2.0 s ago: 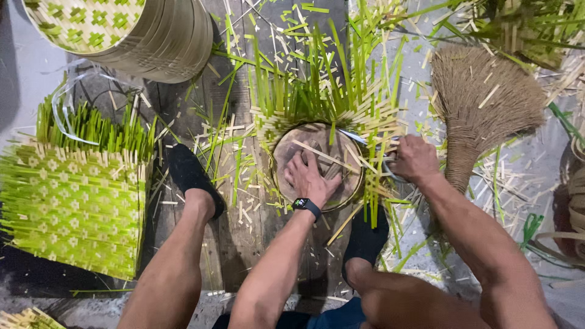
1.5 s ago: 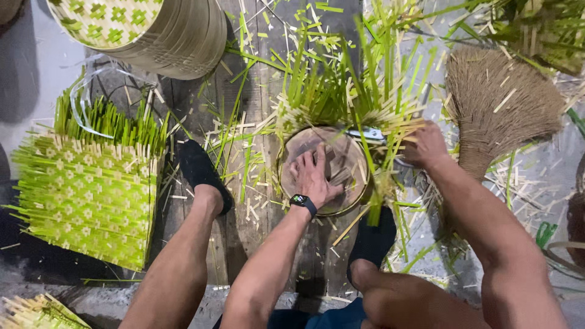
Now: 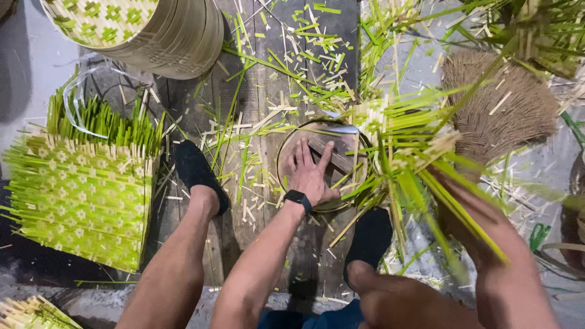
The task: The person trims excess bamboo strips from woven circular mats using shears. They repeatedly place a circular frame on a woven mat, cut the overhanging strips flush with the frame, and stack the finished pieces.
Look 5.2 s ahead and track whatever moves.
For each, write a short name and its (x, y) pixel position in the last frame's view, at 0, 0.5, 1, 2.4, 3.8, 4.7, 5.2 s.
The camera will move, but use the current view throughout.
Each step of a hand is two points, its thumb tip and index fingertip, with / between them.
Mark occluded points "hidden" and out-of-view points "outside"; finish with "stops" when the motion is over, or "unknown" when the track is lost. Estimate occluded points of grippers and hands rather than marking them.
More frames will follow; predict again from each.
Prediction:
gray metal shears: (352, 131) (369, 135) (366, 136) hidden (420, 132) stops
round wooden mold: (323, 165) (323, 169) (323, 169) (315, 169) (333, 167) (328, 169) (336, 158)
bunch of trimmed bamboo strips: (416, 146) (431, 148) (432, 154) (439, 31) (498, 58) stops
left hand: (338, 195)/(331, 141) (329, 199)/(342, 150) (351, 172)/(318, 143) (334, 183)/(330, 147) (305, 141)/(298, 148) (303, 199)/(296, 201) (309, 185)/(291, 180)
right hand: (395, 119)/(398, 113) (407, 127)/(410, 121) (409, 132)/(409, 127) (442, 43)/(449, 38) (368, 188)/(384, 189) (366, 184)/(370, 189) (337, 184)/(377, 142)

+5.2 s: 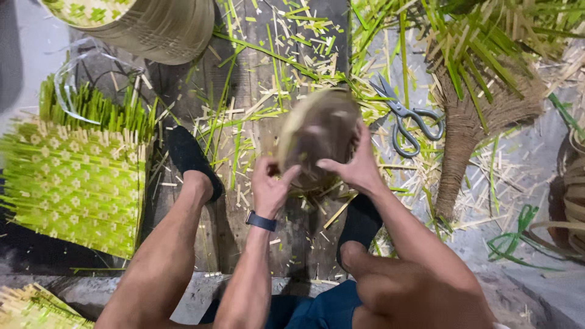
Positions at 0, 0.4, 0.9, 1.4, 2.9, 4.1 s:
round wooden mold: (322, 140) (344, 139) (338, 129) hidden (293, 127) (293, 127)
round woven bamboo tray: (313, 137) (305, 120) (273, 123) (296, 126) outside outside
left hand: (295, 167)/(278, 163) (267, 129)/(271, 127) (212, 101)/(222, 114) (313, 128)/(296, 111) (127, 14)/(130, 0) (137, 189)/(133, 189)
right hand: (323, 165)/(361, 122) (362, 143)/(355, 124) (361, 155)/(344, 156) (360, 176)/(363, 168) (341, 190)/(342, 185) (349, 183)/(350, 179)

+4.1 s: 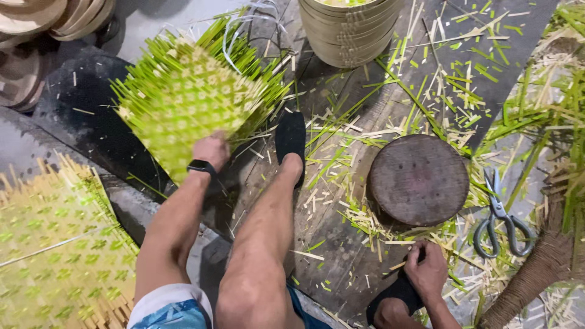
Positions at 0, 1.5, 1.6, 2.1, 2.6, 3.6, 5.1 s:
square green woven mat: (190, 105) (390, 56) (463, 118) (426, 173) (420, 177) stops
left hand: (231, 144)/(227, 141) (298, 138)/(321, 111) (361, 182)/(384, 168) (372, 161)/(362, 147) (361, 160)/(355, 156) (341, 134)/(326, 127) (336, 133)/(326, 126)
right hand: (414, 248)/(417, 246) (453, 231)/(448, 227) (489, 227)/(480, 220) (458, 211)/(458, 202) (455, 212)/(455, 208) outside outside

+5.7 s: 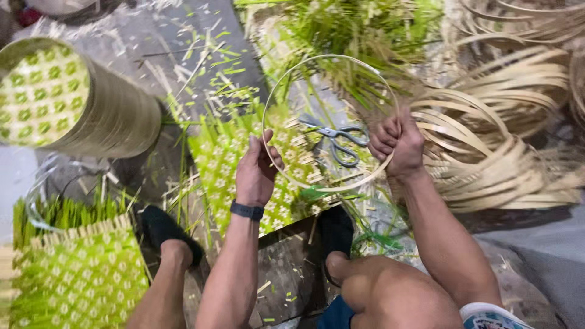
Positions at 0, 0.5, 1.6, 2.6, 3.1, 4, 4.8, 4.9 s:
bamboo hoop: (331, 123) (302, 106) (254, 121) (260, 168) (253, 151) (243, 154) (244, 158) (245, 163)
green plastic tie: (324, 196) (358, 229) (346, 0) hidden hidden hidden hidden hidden
left hand: (252, 139)/(270, 135) (226, 141)/(232, 152) (183, 145)/(199, 147) (198, 154)/(204, 165) (187, 157)/(199, 166) (186, 173)/(198, 186) (178, 180)/(191, 173) (182, 183)/(194, 179)
right hand: (408, 104)/(395, 135) (354, 190)/(347, 193) (319, 88)/(306, 108) (287, 111)/(288, 134) (302, 113)/(295, 132) (294, 122)/(286, 138) (296, 142)/(295, 134) (292, 144)/(292, 138)

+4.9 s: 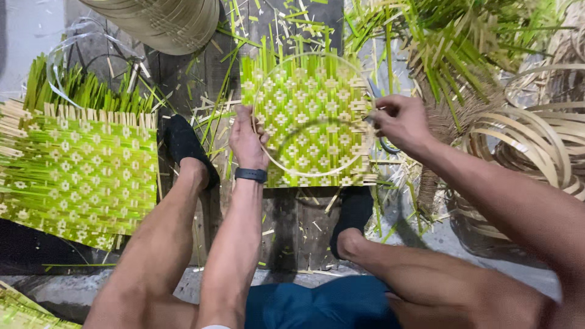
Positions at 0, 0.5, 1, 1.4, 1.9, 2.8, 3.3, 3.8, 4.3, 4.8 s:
square green woven mat: (306, 121) (306, 121) (306, 121) (306, 121) (306, 121) (314, 111) (314, 117) (313, 121) (312, 126) (311, 129)
bamboo hoop: (314, 114) (306, 126) (308, 126) (307, 127) (306, 133) (317, 123) (315, 126) (312, 127) (311, 130) (312, 132)
left hand: (243, 110)/(254, 109) (262, 130)/(256, 126) (263, 128)/(256, 125) (263, 131)/(256, 125) (263, 136)/(258, 132) (302, 80)/(300, 82) (307, 81)/(307, 79) (305, 81)/(298, 91) (301, 84)/(294, 94) (274, 100)/(272, 105)
right hand: (373, 114)/(374, 106) (351, 122)/(355, 117) (352, 120)/(357, 116) (351, 122)/(356, 117) (352, 125)/(355, 122) (290, 167)/(287, 145) (324, 95)/(322, 78) (339, 85)/(347, 82) (336, 83)/(338, 95) (283, 83)/(302, 92)

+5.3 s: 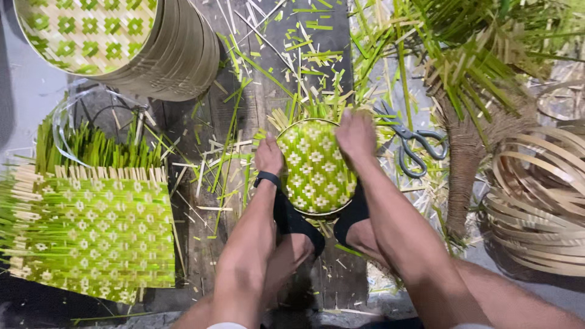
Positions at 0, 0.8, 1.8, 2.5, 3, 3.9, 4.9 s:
gray metal shears: (408, 137) (408, 137) (408, 137) (403, 143) (420, 174) (373, 158) (376, 160)
square green woven mat: (315, 163) (305, 157) (317, 171) (311, 169) (321, 167) (320, 173) (322, 176)
bamboo hoop: (315, 166) (305, 158) hidden hidden hidden hidden hidden
left hand: (270, 133)/(272, 144) (234, 170)/(237, 173) (252, 160)/(266, 159) (339, 177)/(306, 147) (345, 179)/(303, 142) (339, 187)/(313, 143) (354, 176)/(315, 149)
right hand: (333, 113)/(335, 122) (469, 116)/(474, 121) (386, 157)/(369, 164) (407, 168)/(424, 150) (409, 187)/(422, 189) (378, 170)/(392, 168) (383, 172)/(398, 161)

